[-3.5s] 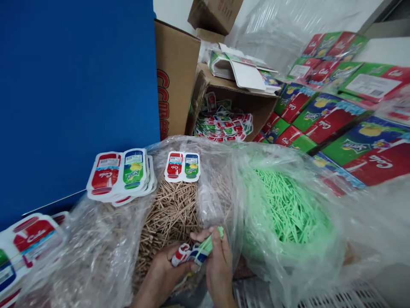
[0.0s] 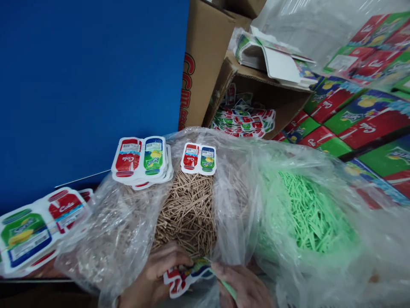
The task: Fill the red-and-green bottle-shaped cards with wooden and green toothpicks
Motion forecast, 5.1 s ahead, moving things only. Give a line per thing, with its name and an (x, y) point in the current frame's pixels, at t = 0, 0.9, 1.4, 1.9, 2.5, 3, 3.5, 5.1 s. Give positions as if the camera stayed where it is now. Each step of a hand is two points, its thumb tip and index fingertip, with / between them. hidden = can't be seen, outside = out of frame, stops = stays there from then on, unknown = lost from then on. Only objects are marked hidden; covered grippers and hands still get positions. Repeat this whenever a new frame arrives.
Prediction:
red-and-green bottle-shaped card: (187, 275) (192, 274) (189, 261) (179, 256) (180, 254) (184, 263) (189, 265) (140, 161)
bunch of green toothpicks: (225, 285) (219, 269) hidden hidden hidden hidden hidden hidden
left hand: (187, 280)/(192, 271) (195, 276)/(196, 268) (189, 270)/(187, 264) (179, 267)/(179, 255) (184, 262)/(181, 254) (192, 269)/(188, 260) (190, 279)/(185, 260) (119, 152)/(122, 155)
right hand: (223, 281)/(213, 282) (229, 272)/(223, 276) unknown

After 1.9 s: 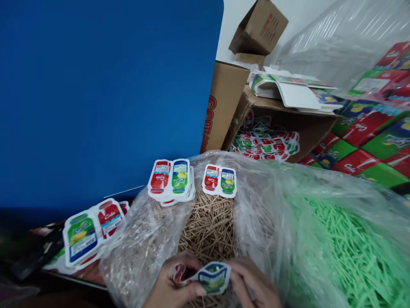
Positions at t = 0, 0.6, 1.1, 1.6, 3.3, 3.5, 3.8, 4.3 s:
red-and-green bottle-shaped card: (202, 277) (204, 276) (208, 287) (212, 291) (170, 179) (171, 179) (175, 179) (168, 179)
stack of red-and-green bottle-shaped cards: (171, 181) (171, 181) (171, 181) (171, 181) (170, 186) (171, 185) (175, 183) (167, 173)
left hand: (204, 290)/(202, 278) (208, 285)/(205, 276) (216, 296)/(211, 286) (214, 306)/(208, 285) (156, 171)/(157, 173) (162, 171)/(164, 179) (166, 169)/(169, 172) (150, 168)/(138, 146)
right hand: (231, 276)/(221, 273) (246, 267)/(235, 259) (234, 287)/(232, 290) (227, 298)/(224, 268) (175, 180)/(181, 170) unknown

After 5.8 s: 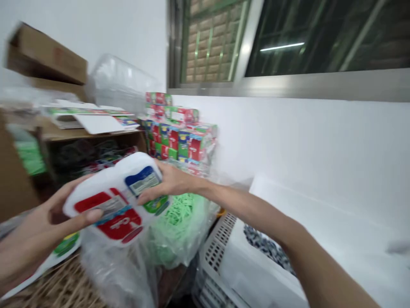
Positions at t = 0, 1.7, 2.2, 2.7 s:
stack of red-and-green bottle-shaped cards: (117, 199) outside outside outside
left hand: (105, 203)/(101, 176) outside unknown
right hand: (137, 203)/(135, 179) outside outside outside

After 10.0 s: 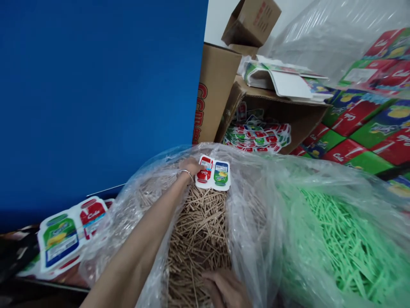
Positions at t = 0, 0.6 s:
red-and-green bottle-shaped card: (213, 173) (196, 162)
left hand: (201, 166)/(197, 166) (189, 154)/(189, 157)
right hand: (209, 282)/(202, 281) outside

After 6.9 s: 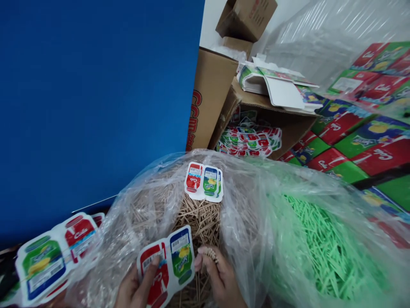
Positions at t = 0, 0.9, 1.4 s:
red-and-green bottle-shaped card: (167, 265) (196, 271) (196, 275)
bunch of wooden toothpicks: (207, 252) (224, 251) (222, 240)
left hand: (163, 258)/(159, 263) (193, 250)/(188, 262) (198, 262)/(194, 268)
right hand: (207, 256)/(197, 255) (224, 255)/(213, 253) (221, 240)/(210, 238)

